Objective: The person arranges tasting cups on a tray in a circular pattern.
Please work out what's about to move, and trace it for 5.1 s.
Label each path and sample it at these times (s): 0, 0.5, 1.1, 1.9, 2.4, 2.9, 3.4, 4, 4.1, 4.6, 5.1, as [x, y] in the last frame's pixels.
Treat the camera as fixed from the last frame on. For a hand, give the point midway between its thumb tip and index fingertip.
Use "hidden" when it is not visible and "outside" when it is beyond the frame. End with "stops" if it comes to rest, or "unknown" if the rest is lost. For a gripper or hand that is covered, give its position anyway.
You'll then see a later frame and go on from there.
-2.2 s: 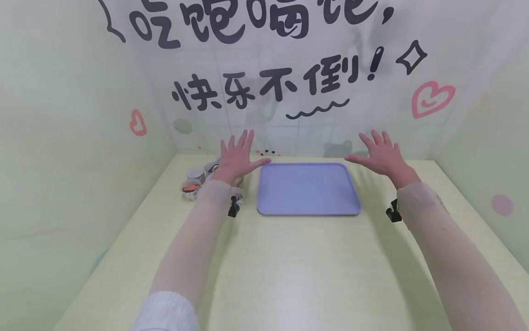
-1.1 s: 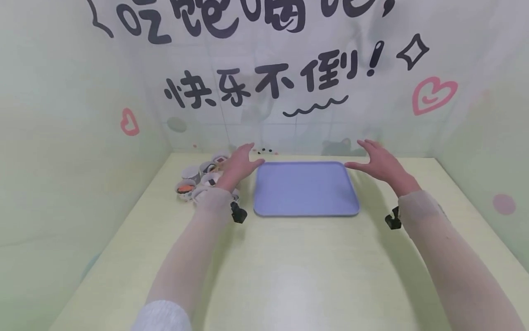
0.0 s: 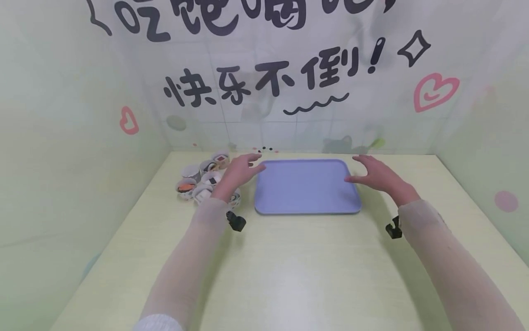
left hand: [256, 160] [258, 164] [257, 165] [231, 158] [198, 161] [173, 168] [163, 175] [166, 184] [166, 184] [175, 187] [176, 187]
right hand: [341, 169] [340, 178] [333, 190] stops

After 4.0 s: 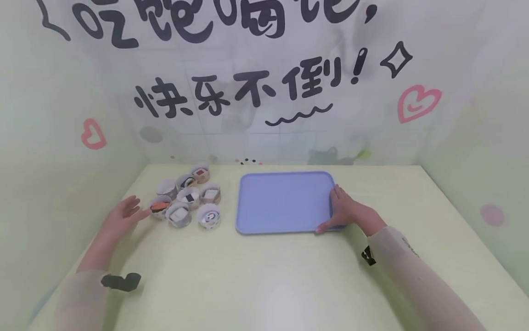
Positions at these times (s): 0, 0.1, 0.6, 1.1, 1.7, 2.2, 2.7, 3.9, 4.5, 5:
small paper cup with orange salmon sushi: [160, 209] [160, 209] [160, 209] [160, 208] [159, 209] [156, 208] [152, 205] [149, 187] [161, 179] [183, 172]
left hand: [137, 201] [137, 201] [147, 204] [149, 205] [151, 207] [147, 206] [141, 200] [136, 184] [151, 176] [172, 167]

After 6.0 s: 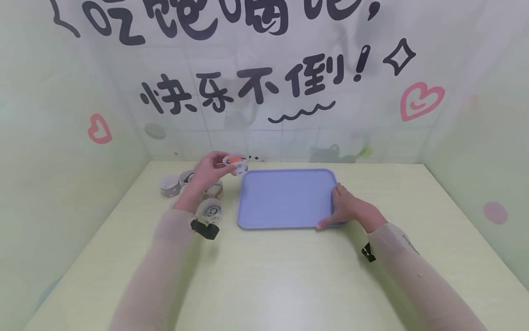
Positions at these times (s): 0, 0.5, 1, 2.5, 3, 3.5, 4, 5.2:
small paper cup with orange salmon sushi: [236, 165] [256, 163] [273, 164] [286, 172] stops
left hand: [225, 160] [245, 159] [263, 161] [274, 168] [267, 162] [262, 162] [244, 164] [177, 189]

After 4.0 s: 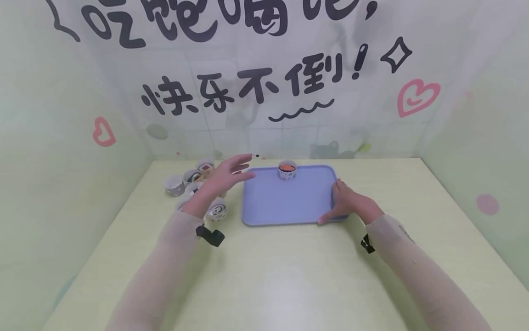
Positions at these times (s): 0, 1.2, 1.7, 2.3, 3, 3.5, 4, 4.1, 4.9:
small gray paper cup with a white square piece: [188, 209] [188, 209] [188, 209] [188, 209] [188, 209] [188, 209] [188, 202] [187, 202] [205, 193]
left hand: [246, 164] [181, 190] [175, 196] [180, 203] [180, 204] [180, 202] [180, 197] [179, 197] [198, 189]

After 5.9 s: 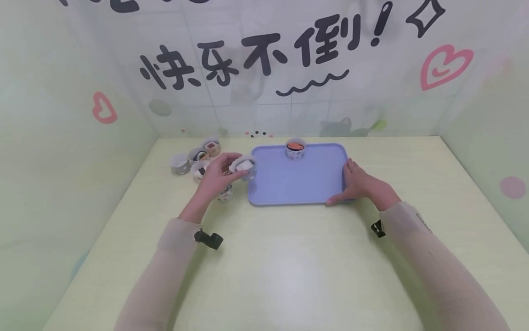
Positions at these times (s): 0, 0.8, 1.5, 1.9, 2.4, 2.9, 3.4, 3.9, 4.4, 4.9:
small gray paper cup with a white square piece: [243, 168] [263, 164] [285, 158] [296, 154] [305, 154] [308, 163] [308, 162] [308, 156] stops
left hand: [237, 163] [257, 158] [279, 155] [290, 151] [299, 150] [302, 159] [299, 158] [297, 155] stops

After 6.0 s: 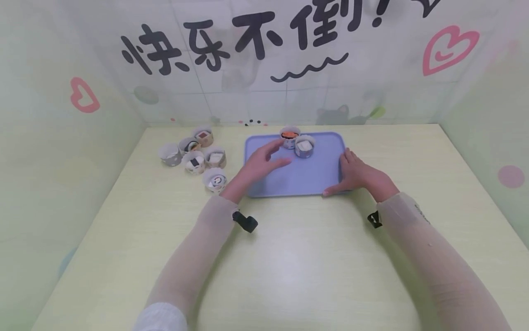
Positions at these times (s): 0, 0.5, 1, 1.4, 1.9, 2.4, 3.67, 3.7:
left hand: [280, 149] [260, 151] [235, 155] [219, 160] [210, 166] [208, 170] [209, 177] [209, 176]

